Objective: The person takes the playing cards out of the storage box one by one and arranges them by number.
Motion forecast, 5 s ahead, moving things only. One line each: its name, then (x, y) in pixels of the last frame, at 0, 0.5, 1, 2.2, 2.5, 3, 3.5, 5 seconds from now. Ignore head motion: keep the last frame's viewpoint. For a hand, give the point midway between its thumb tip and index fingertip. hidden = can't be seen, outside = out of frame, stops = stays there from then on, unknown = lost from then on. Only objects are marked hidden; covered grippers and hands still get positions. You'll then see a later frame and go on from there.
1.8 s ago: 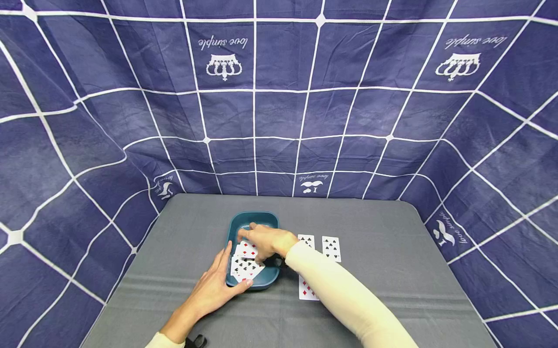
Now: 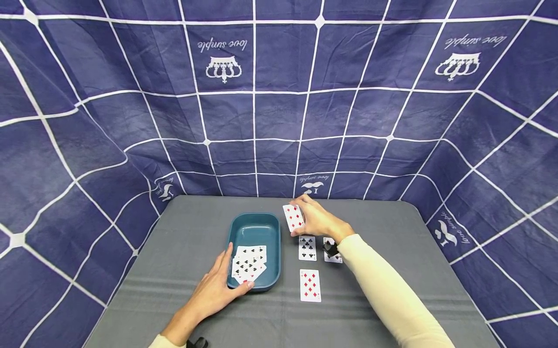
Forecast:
six of diamonds playing card: (294, 217) (303, 216) (306, 219) stops
right hand: (287, 220) (296, 219) (298, 221) (300, 218) (293, 220) (270, 231) (246, 254) (238, 275)

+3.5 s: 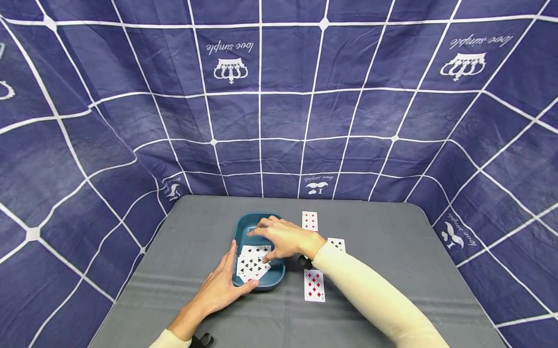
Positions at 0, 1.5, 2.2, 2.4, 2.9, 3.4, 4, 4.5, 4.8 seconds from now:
ten of spades playing card: (253, 266) (250, 268) (251, 266) (252, 265) (255, 256) (261, 244) (276, 240) (301, 246) (319, 256)
right hand: (250, 252) (243, 272) (244, 270) (244, 267) (245, 254) (252, 242) (271, 242) (297, 250) (316, 259)

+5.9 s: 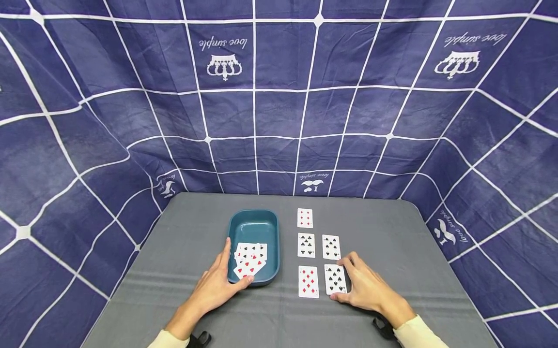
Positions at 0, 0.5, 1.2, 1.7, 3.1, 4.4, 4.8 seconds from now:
right hand: (332, 284) (333, 287) (327, 282) (298, 266) (240, 275) (248, 277) (247, 268)

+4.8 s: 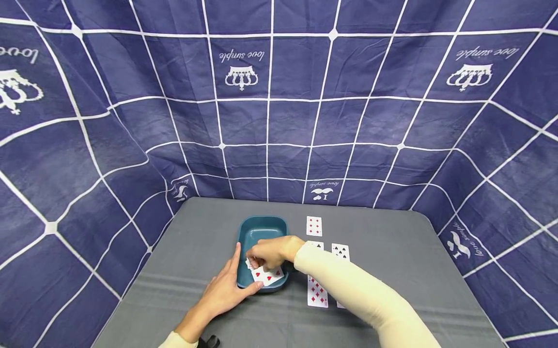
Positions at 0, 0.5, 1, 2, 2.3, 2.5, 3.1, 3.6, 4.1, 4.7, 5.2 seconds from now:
six of hearts playing card: (267, 275) (270, 258) (273, 243) (314, 218) (327, 218) (333, 221) (339, 226) stops
right hand: (257, 273) (255, 255) (266, 246) (309, 221) (322, 221) (327, 224) (334, 229) (332, 230) (333, 229) (333, 225) (321, 218)

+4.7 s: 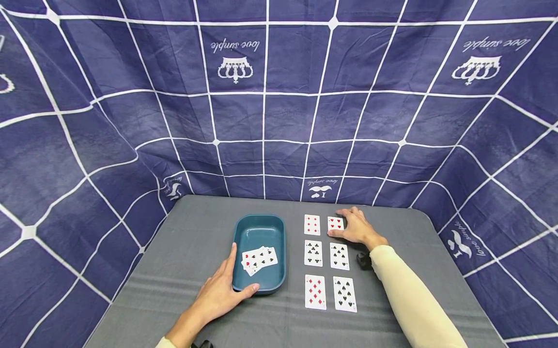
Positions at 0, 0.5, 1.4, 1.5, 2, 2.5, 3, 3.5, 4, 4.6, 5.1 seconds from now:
six of spades playing card: (264, 258) (264, 258) (264, 258) (264, 258) (264, 258) (259, 259) (260, 259) (261, 259) (260, 255) (261, 241) (266, 230)
right hand: (331, 224) (319, 217) (273, 231) (268, 235) (251, 256) (246, 264) (251, 265) (251, 265) (248, 259) (248, 246) (254, 234)

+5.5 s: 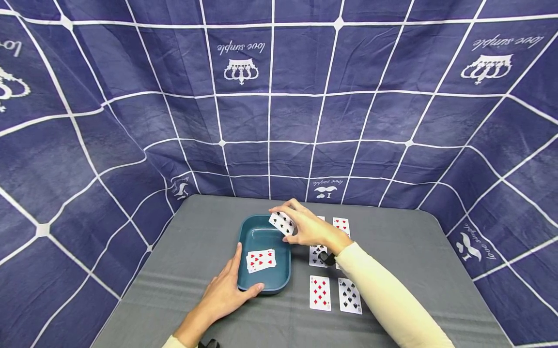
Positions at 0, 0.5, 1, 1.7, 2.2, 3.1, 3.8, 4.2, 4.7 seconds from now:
six of spades playing card: (282, 222) (304, 218) (327, 213) (354, 220) (364, 227) stops
right hand: (272, 227) (296, 221) (320, 215) (347, 220) (358, 230) (360, 234) (362, 231) (360, 223) (324, 226)

